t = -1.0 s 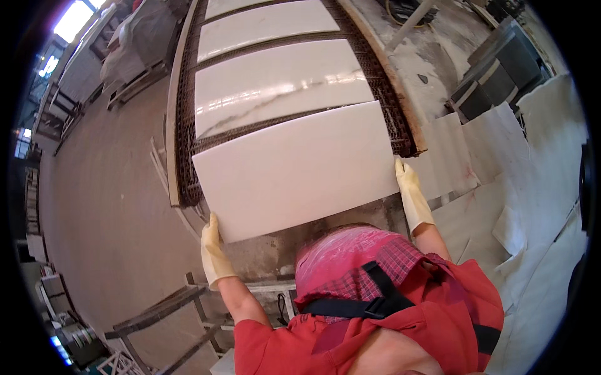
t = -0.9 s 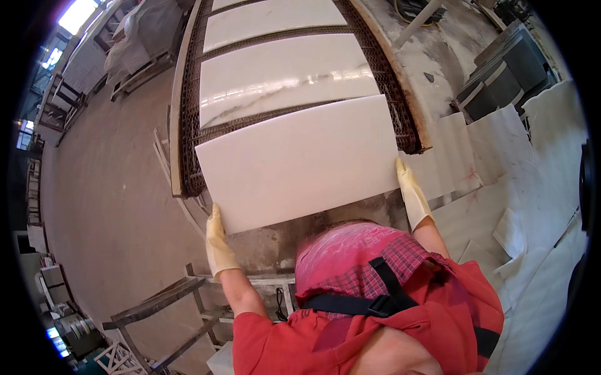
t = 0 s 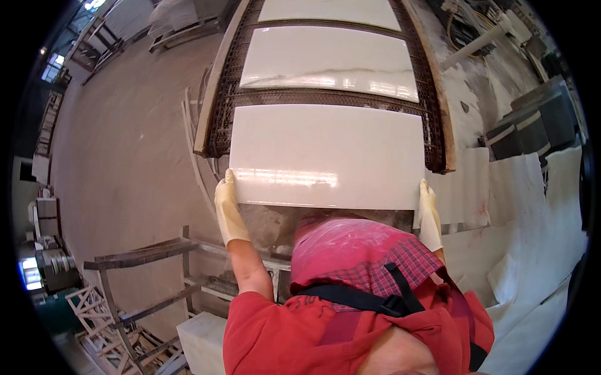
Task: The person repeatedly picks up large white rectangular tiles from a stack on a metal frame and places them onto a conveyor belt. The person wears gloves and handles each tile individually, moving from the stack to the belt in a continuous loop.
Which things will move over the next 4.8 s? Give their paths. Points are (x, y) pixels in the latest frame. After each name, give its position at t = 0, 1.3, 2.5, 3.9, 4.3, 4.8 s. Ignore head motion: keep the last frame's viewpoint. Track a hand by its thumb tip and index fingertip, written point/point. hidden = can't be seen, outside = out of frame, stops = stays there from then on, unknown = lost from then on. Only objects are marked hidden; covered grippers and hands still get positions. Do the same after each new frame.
large white rectangular tile: (327, 155) (327, 153) (325, 144) (314, 111) stops
left hand: (229, 169)/(232, 179) (226, 164)/(230, 173) (235, 228)/(244, 218) (343, 342)/(344, 336) (389, 365)/(388, 359) (374, 369)/(373, 364)
right hand: (422, 176)/(421, 183) (421, 179)/(418, 184) (422, 167)/(414, 172) (375, 249)/(376, 249) (326, 319)/(329, 315) (314, 333)/(317, 327)

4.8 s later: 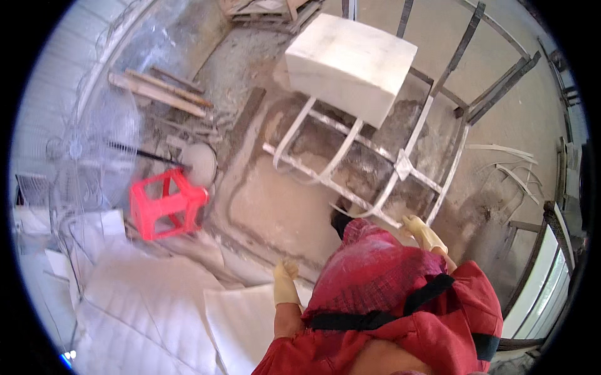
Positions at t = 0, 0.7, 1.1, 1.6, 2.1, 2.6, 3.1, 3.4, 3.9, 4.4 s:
large white rectangular tile: (338, 92) (338, 92) (338, 92) (338, 92) (337, 92) (342, 91) (340, 92) (338, 90) (333, 103) (315, 142)
left hand: (280, 257)/(290, 257) (273, 154)/(280, 158) (281, 94)/(283, 99) (287, 54)/(281, 58) (286, 53)/(279, 59) (290, 51)/(284, 56) (287, 52)/(283, 56) (284, 54)/(282, 59) (275, 66)/(280, 70) (269, 88)/(268, 92)
right hand: (403, 215)/(402, 219) (384, 166)/(378, 173) (375, 162)/(374, 172) (399, 97)/(404, 111) (394, 94)/(396, 106) (393, 93)/(394, 102) (393, 92)/(394, 102) (391, 96)/(395, 103) (380, 112)/(380, 110) (380, 164)/(373, 174)

